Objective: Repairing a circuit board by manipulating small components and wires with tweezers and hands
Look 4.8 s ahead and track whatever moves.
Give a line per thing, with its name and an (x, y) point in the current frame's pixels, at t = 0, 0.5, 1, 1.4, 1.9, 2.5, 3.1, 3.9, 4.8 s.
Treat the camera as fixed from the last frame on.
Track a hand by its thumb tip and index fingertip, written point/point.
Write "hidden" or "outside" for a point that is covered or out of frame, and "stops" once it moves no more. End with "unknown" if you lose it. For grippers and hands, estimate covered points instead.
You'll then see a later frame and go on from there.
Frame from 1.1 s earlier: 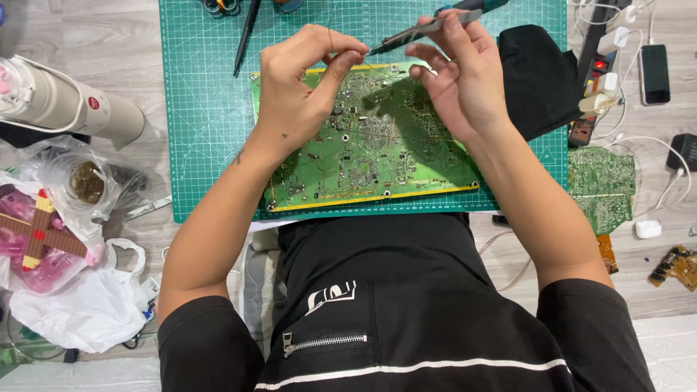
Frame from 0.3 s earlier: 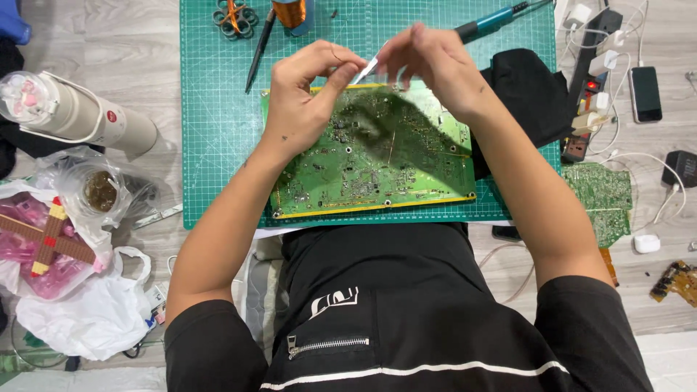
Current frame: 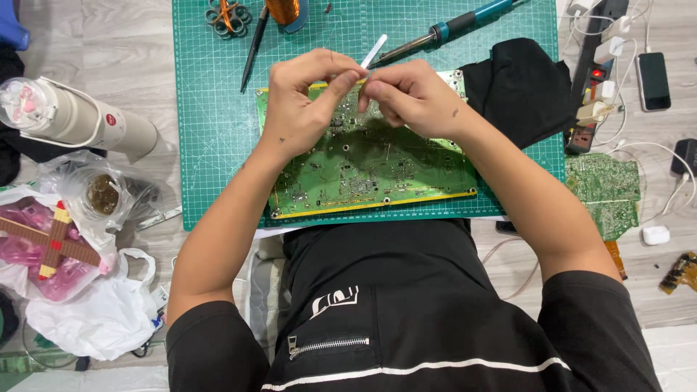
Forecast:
thin copper wire strand: hidden (348, 65) (334, 47) (332, 38) (330, 30) (330, 27) (371, 72) (363, 49) (346, 26)
left hand: (355, 72)/(366, 77) (310, 34)/(329, 38) (273, 16)/(293, 14) (260, 7)/(280, 6) (252, 4)/outside outside (374, 84)/(365, 57) (319, 47)/(321, 47) (269, 15)/(273, 17)
right hand: (367, 87)/(365, 110) (377, 85)/(370, 98) (385, 77)/(378, 80) (394, 63)/(389, 64) (399, 57)/(395, 55) (399, 57)/(398, 55) (377, 77)/(386, 74) (404, 47)/(408, 51) (424, 28)/(422, 34)

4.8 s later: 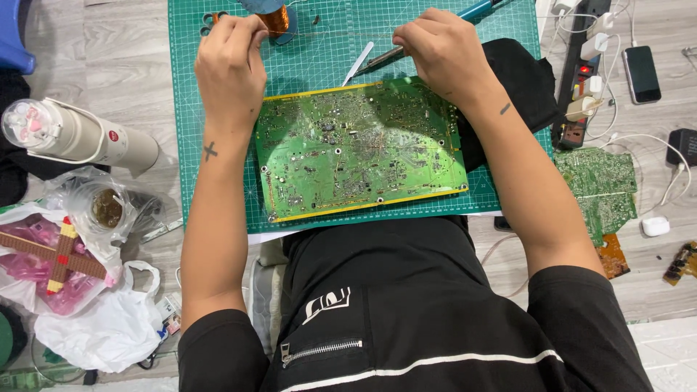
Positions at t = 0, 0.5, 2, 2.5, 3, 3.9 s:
thin copper wire strand: (330, 37) (337, 40) (353, 68) (358, 63) stops
left hand: (256, 30)/(260, 32) (280, 35)/(278, 33) (322, 67)/(322, 72) (322, 67)/(322, 74) (320, 66)/(321, 71) (326, 71)/(328, 69)
right hand: (404, 35)/(403, 41) (393, 42)/(401, 45) (390, 70)/(386, 66) (412, 52)/(403, 50) (383, 61)/(397, 54) (393, 52)/(396, 53)

